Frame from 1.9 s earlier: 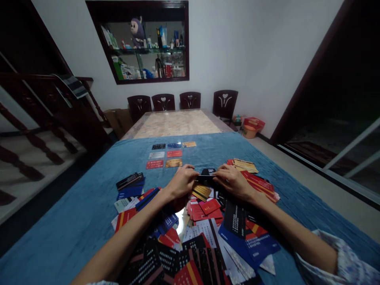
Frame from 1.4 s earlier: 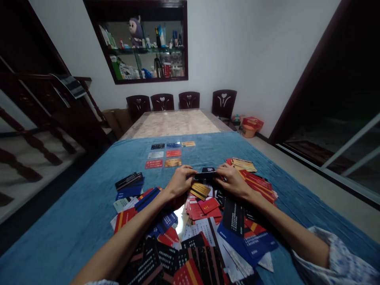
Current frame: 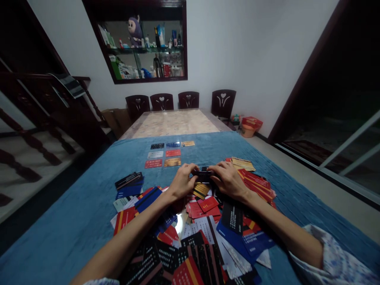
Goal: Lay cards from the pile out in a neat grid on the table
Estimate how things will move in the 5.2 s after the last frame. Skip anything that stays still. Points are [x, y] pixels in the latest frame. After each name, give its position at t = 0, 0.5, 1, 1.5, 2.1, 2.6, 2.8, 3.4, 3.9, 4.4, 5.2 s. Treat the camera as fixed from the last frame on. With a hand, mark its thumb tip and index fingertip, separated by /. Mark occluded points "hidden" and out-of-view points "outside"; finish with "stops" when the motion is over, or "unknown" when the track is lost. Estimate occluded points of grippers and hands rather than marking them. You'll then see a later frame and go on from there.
stack of blue cards: [203, 173] [201, 174] [201, 175] [202, 176] [200, 177] [192, 172] [187, 168] [176, 154] [173, 147] stops
left hand: [195, 177]/[199, 175] [192, 178]/[199, 172] [194, 181]/[199, 170] [195, 182]/[197, 167] [195, 185]/[196, 174] [187, 180]/[188, 171] [181, 175]/[184, 167] [171, 160]/[172, 154] [169, 153]/[170, 148] stops
right hand: [211, 175]/[206, 171] [211, 179]/[204, 170] [210, 182]/[204, 168] [209, 182]/[205, 168] [209, 184]/[204, 172] [200, 180]/[196, 169] [195, 175]/[192, 165] [182, 160]/[182, 153] [179, 153]/[179, 147] [178, 149]/[177, 144] [177, 149]/[177, 145]

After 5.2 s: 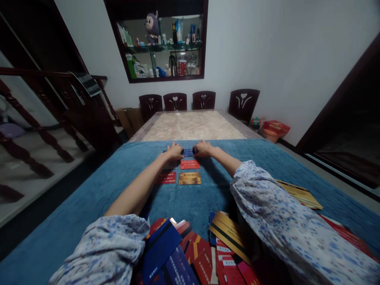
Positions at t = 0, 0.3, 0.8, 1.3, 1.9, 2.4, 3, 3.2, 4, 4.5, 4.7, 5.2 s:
stack of dark gold cards: [230, 235] [230, 235] [230, 235] [230, 235] [230, 235] [230, 235] [231, 231] [231, 233] [233, 231] [233, 218] [231, 217] [228, 210]
left hand: [183, 158]/[184, 154] [182, 158]/[183, 154] [182, 157]/[183, 154] [184, 155]/[188, 154] [193, 175]/[196, 177] [202, 201]/[212, 201] [224, 238]/[232, 230] [221, 240]/[231, 231] [223, 236]/[231, 235] [217, 219]/[231, 218] [215, 217]/[231, 208] [212, 219]/[228, 203]
right hand: [193, 157]/[193, 152] [194, 157]/[194, 153] [194, 157]/[194, 152] [198, 154]/[197, 152] [212, 169]/[212, 172] [237, 204]/[237, 205] [241, 256]/[240, 236] [242, 265]/[239, 238] [252, 252]/[242, 238] [256, 229]/[243, 219] [253, 226]/[240, 214] [251, 222]/[235, 201]

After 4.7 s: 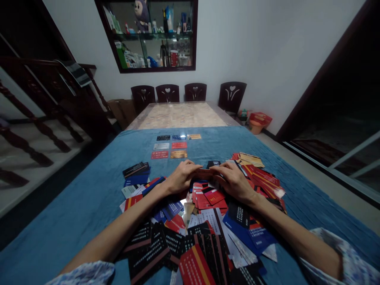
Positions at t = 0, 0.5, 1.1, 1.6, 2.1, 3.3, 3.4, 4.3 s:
stack of dark gold cards: [204, 173] [203, 171] [204, 170] [200, 169] [189, 161] [176, 152] stops
left hand: [193, 174]/[204, 168] [192, 176]/[203, 165] [192, 174]/[203, 163] [191, 177]/[198, 163] [181, 168]/[187, 156] [170, 159]/[172, 157] stops
right hand: [215, 175]/[209, 169] [216, 175]/[207, 163] [214, 177]/[209, 160] [210, 176]/[206, 161] [199, 167]/[194, 155] [185, 159]/[184, 155] stops

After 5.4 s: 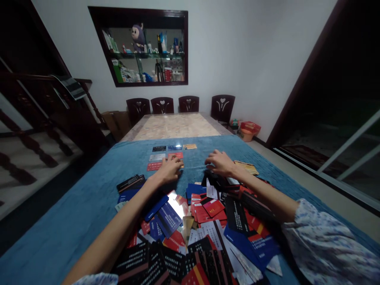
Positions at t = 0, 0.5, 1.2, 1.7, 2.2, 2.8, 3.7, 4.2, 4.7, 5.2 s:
stack of black cards: [216, 181] [216, 181] [217, 181] [210, 184] [206, 188] [203, 187] [201, 178] [199, 174] stops
left hand: [178, 173]/[184, 169] [195, 180]/[203, 174] [207, 190]/[219, 181] [201, 193]/[207, 187] [200, 191]/[207, 184] [196, 190]/[205, 186] unknown
right hand: [208, 167]/[206, 167] [220, 174]/[219, 175] [218, 183]/[216, 180] [213, 187]/[210, 184] [209, 197]/[206, 187] [207, 196]/[204, 187] [210, 174]/[204, 173] [209, 173]/[203, 171] [210, 178]/[202, 168] [208, 178]/[201, 168]

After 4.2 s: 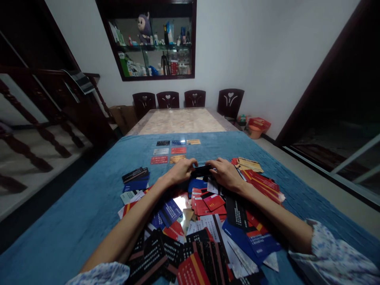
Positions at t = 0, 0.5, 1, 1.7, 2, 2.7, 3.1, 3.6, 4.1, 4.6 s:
stack of black cards: [201, 169] [200, 170] [200, 169] [200, 169] [201, 168] [201, 167] [201, 166] [199, 156] [196, 150] [195, 147]
left hand: [192, 169]/[198, 169] [189, 172]/[196, 169] [189, 170]/[196, 166] [189, 169]/[197, 165] [188, 167]/[195, 163] [193, 173]/[197, 163] [192, 173]/[197, 160] [190, 165]/[193, 156] [189, 157]/[190, 149] [188, 154]/[189, 150]
right hand: [211, 169]/[205, 166] [212, 173]/[204, 164] [210, 173]/[203, 163] [209, 173]/[203, 163] [208, 174]/[203, 160] [209, 174]/[205, 160] [208, 172]/[203, 160] [205, 163]/[201, 153] [202, 155]/[200, 149] [200, 153]/[199, 148]

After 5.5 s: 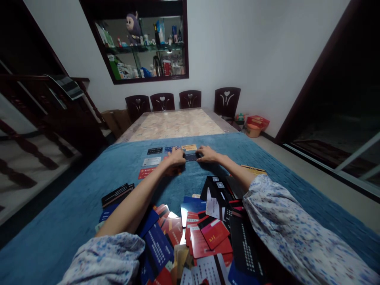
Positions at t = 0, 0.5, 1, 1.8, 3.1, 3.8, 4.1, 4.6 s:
stack of pale gold cards: [255, 169] [255, 169] [255, 169] [252, 172] [237, 174] [230, 178] [228, 179] [217, 188]
left hand: [182, 164]/[185, 161] [183, 163]/[188, 157] [185, 164]/[191, 158] [234, 172]/[242, 167] [226, 181]/[234, 179] [231, 187]/[225, 183] [224, 191]/[222, 189] [210, 197]/[209, 197]
right hand: [197, 161]/[195, 154] [200, 160]/[197, 153] [220, 159]/[215, 155] [261, 170]/[258, 170] [239, 178]/[229, 176] [235, 182]/[223, 177] [234, 181]/[224, 177] [224, 193]/[219, 188]

